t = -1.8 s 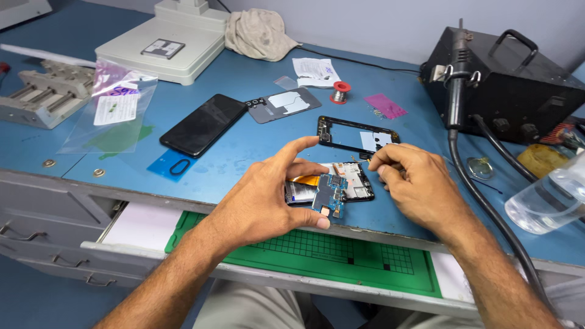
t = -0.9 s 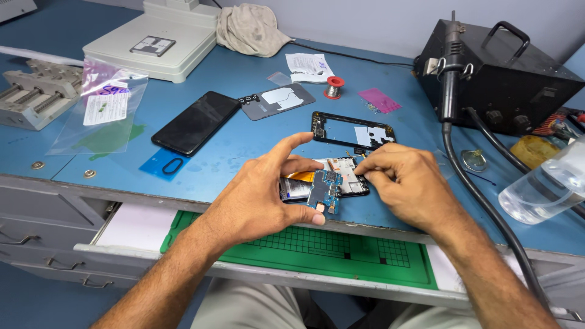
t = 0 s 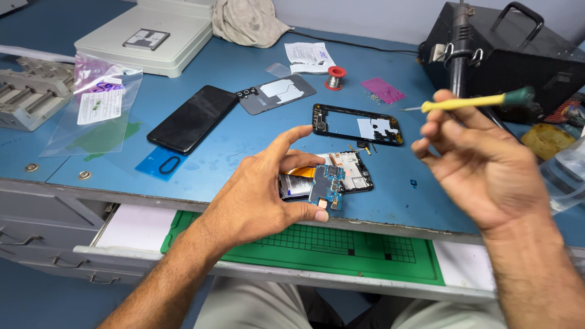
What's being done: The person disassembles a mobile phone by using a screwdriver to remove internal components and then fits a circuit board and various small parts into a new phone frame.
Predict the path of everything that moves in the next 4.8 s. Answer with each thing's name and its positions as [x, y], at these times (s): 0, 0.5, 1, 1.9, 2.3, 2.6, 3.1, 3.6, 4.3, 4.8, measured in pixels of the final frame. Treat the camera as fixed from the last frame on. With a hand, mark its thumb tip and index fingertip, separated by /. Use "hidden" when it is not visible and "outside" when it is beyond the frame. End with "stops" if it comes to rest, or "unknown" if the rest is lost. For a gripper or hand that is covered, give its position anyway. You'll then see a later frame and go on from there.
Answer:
yellow screwdriver with green cap: [473, 102] [421, 133] [419, 137] [422, 136] [423, 136] [421, 136] [425, 136] [420, 138] [438, 137] [438, 138]
blue circuit board with orange flex cable: [327, 186] [333, 177] [334, 177] [334, 179] [333, 181] [333, 182] [331, 176] [341, 175] [342, 192] [342, 192]
left hand: [327, 221]/[310, 126] [329, 215]/[314, 124] [329, 219]/[314, 124] [329, 219]/[314, 124] [329, 220]/[313, 126] [328, 221]/[313, 126] [329, 213]/[318, 145] [349, 189]/[337, 153] [365, 162]/[350, 153] [366, 147]/[344, 142]
right hand: [451, 124]/[443, 104] [404, 138]/[396, 139] [401, 142]/[394, 142] [403, 140]/[395, 139] [405, 139]/[396, 140] [404, 142]/[395, 143] [405, 141]/[398, 140] [405, 141]/[395, 143] [425, 135]/[414, 139] [427, 135]/[415, 140]

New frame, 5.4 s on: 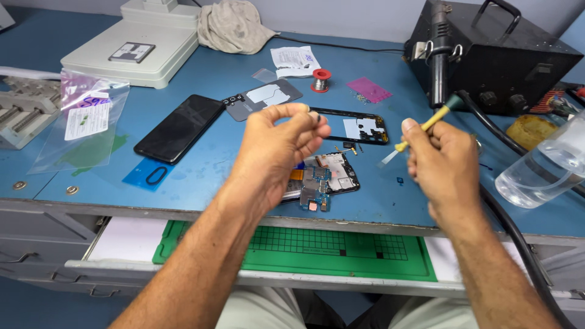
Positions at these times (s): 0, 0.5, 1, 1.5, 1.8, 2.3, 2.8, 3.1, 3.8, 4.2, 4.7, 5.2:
yellow screwdriver with green cap: [424, 127] [380, 151] [398, 162] [398, 162] [398, 162] [398, 162] [398, 162] hidden hidden hidden hidden hidden
tiny black phone component: [314, 116] [347, 110] [363, 110] [364, 114] [362, 127] [349, 155] hidden hidden hidden hidden hidden hidden
left hand: [311, 114]/[311, 114] [340, 114]/[349, 102] [361, 113]/[376, 98] [358, 127]/[366, 117] [352, 126]/[338, 104] [344, 157]/[331, 147] [294, 201]/[265, 120] [276, 206]/[261, 134] [280, 206]/[254, 133] stops
right hand: [407, 122]/[403, 142] [381, 162]/[398, 139] [373, 114]/[371, 90] [366, 125]/[365, 99] [377, 129]/[378, 112] [366, 156]/[362, 158] [377, 156]/[377, 164] [360, 156]/[359, 163] [343, 170]/[336, 160] [347, 169]/[333, 162] [344, 171]/[334, 165] [356, 173]/[343, 167]

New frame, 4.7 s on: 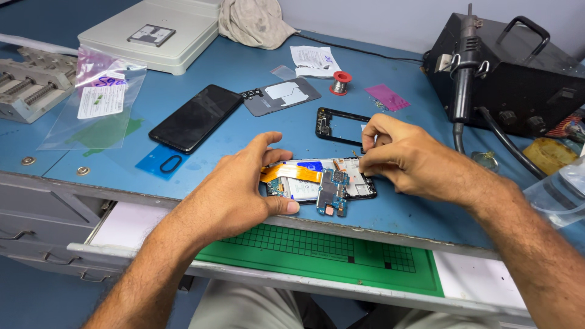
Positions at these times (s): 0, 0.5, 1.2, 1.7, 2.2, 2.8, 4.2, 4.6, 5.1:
right hand: [368, 177]/[357, 170] [380, 180]/[367, 173] [383, 177]/[370, 171] [387, 175]/[375, 170] [383, 175]/[375, 172] [379, 173]/[375, 174] [369, 174]/[378, 180] [365, 180]/[379, 181] [373, 177]/[380, 177]

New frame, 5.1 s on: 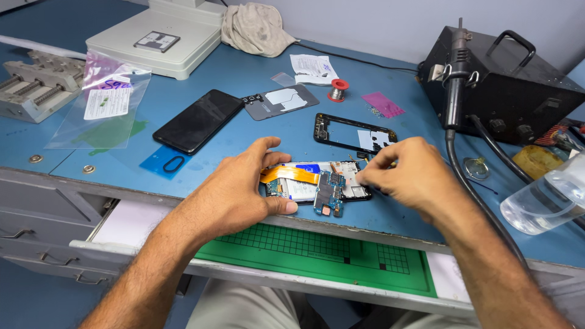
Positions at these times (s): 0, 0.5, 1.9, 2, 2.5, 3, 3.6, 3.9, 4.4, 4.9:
right hand: [368, 177]/[375, 178] [363, 175]/[367, 176] [367, 173]/[368, 172] [367, 172]/[369, 170] [364, 174]/[363, 174] [367, 174]/[361, 172] [375, 174]/[368, 170] stops

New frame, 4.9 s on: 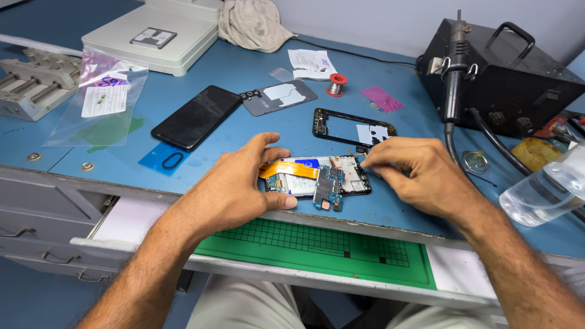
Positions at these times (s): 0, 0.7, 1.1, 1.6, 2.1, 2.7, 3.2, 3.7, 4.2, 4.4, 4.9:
open phone chassis with battery: [316, 176] [316, 176] [316, 176] [316, 176] [320, 169] [320, 162] [321, 163] [317, 164] [316, 166] stops
left hand: [295, 206]/[278, 133] [297, 206]/[277, 135] [296, 207]/[280, 134] [295, 203]/[283, 132] [297, 203]/[291, 117] [295, 198]/[288, 117] [295, 200]/[289, 111] [294, 199]/[286, 113] [294, 200]/[284, 113] stops
right hand: [379, 170]/[369, 163] [376, 171]/[365, 168] [373, 172]/[366, 172] [382, 166]/[373, 159] [385, 173]/[375, 150] [388, 162]/[381, 140] [379, 157]/[376, 142] [374, 158]/[368, 145] [370, 159]/[365, 150] [369, 156]/[364, 149] [340, 215]/[345, 166]

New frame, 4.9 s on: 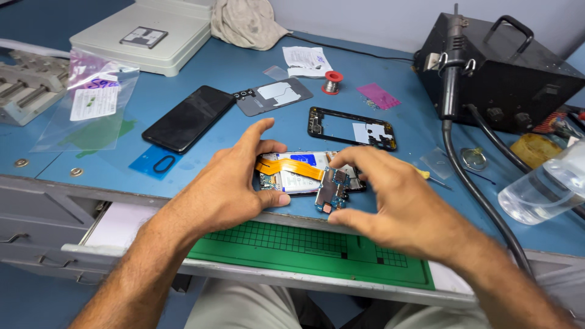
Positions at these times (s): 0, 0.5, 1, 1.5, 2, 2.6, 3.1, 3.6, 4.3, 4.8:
blue circuit board with orange flex cable: [333, 190] [332, 191] [331, 192] [330, 194] [340, 177] [352, 161] [361, 167] [355, 171] [351, 167] [348, 172]
left hand: [288, 203]/[272, 117] [310, 200]/[302, 129] [315, 219]/[323, 167] [318, 218]/[332, 155] [329, 185]/[325, 156] [293, 144]/[293, 118] [282, 155]/[282, 126] [298, 162]/[295, 139] [295, 171]/[296, 156] [298, 177]/[291, 166]
right hand: [335, 219]/[339, 168] [331, 208]/[342, 159] [336, 220]/[342, 163] [337, 227]/[346, 160] [342, 183]/[341, 165] [356, 162]/[358, 168] [362, 169]/[360, 167] [356, 169]/[362, 156] [355, 166]/[355, 155] [354, 171]/[353, 154]

